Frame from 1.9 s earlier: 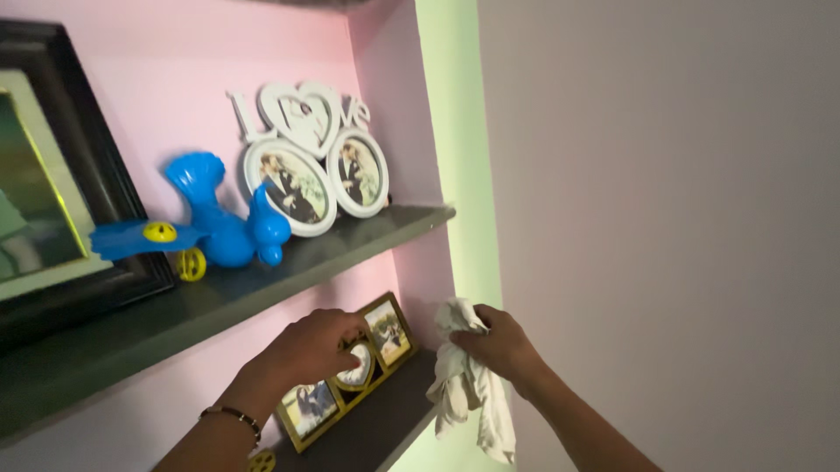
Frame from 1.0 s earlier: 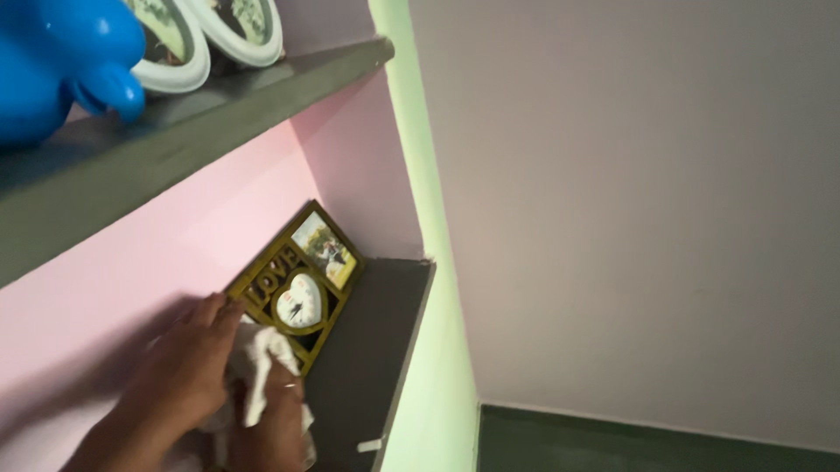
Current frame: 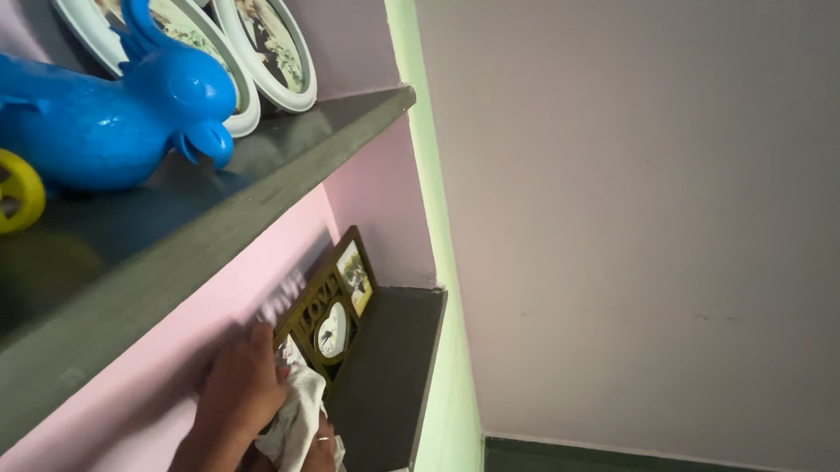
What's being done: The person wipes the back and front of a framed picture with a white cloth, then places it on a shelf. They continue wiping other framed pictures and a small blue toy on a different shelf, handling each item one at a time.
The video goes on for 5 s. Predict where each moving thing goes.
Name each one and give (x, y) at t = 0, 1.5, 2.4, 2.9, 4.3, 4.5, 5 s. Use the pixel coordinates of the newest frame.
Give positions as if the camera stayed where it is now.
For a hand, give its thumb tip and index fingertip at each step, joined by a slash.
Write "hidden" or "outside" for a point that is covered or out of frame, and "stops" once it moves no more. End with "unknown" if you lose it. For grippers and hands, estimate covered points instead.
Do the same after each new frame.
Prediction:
olive-gold LOVE photo frame with clock: (325, 328) outside hidden hidden hidden hidden hidden
white cloth: (299, 413) outside hidden hidden hidden hidden hidden
left hand: (280, 365)/(266, 338) outside unknown
right hand: (270, 395)/(272, 373) outside unknown

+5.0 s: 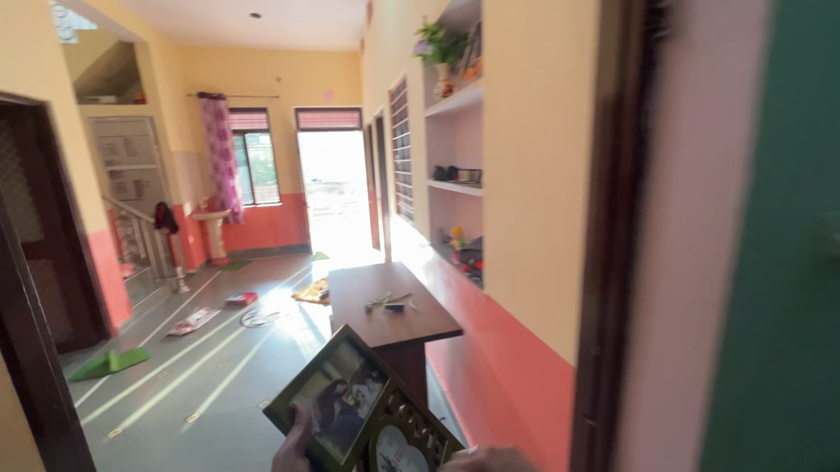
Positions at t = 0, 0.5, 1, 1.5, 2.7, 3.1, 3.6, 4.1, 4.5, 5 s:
olive-gold LOVE photo frame with clock: (387, 439) (348, 349) (307, 306) (277, 293) outside outside outside outside outside outside
white cloth: (364, 436) (344, 325) (319, 290) (310, 272) (19, 408) outside outside outside outside outside
left hand: (295, 393)/(330, 381) (282, 317)/(314, 308) (263, 276)/(288, 274) (235, 273)/(256, 272) outside outside outside outside outside outside
right hand: (440, 465)/(442, 471) (343, 361)/(331, 334) (321, 303)/(319, 290) (306, 276)/(308, 270) (36, 408)/outside outside outside outside outside outside

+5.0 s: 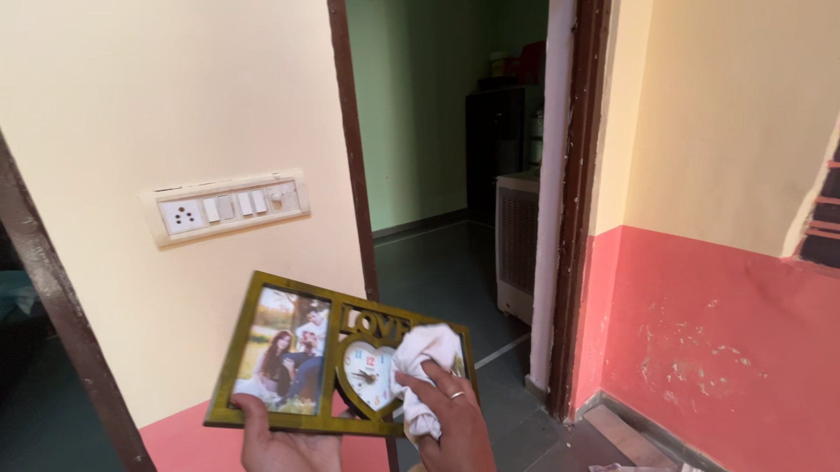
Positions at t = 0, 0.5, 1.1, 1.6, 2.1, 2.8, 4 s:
olive-gold LOVE photo frame with clock: (354, 364) (369, 369) (403, 392) (344, 378) (394, 432) outside hidden
white cloth: (423, 370) (388, 362) (355, 350) (370, 391) (338, 362) outside hidden
left hand: (230, 395)/(273, 356) (228, 393)/(279, 355) (272, 403)/(320, 364) (207, 414)/(257, 364) (239, 444)/(296, 397) outside unknown
right hand: (417, 432)/(395, 376) (382, 422)/(358, 368) (298, 410)/(313, 344) (378, 445)/(354, 393) (286, 415)/(290, 343) outside unknown

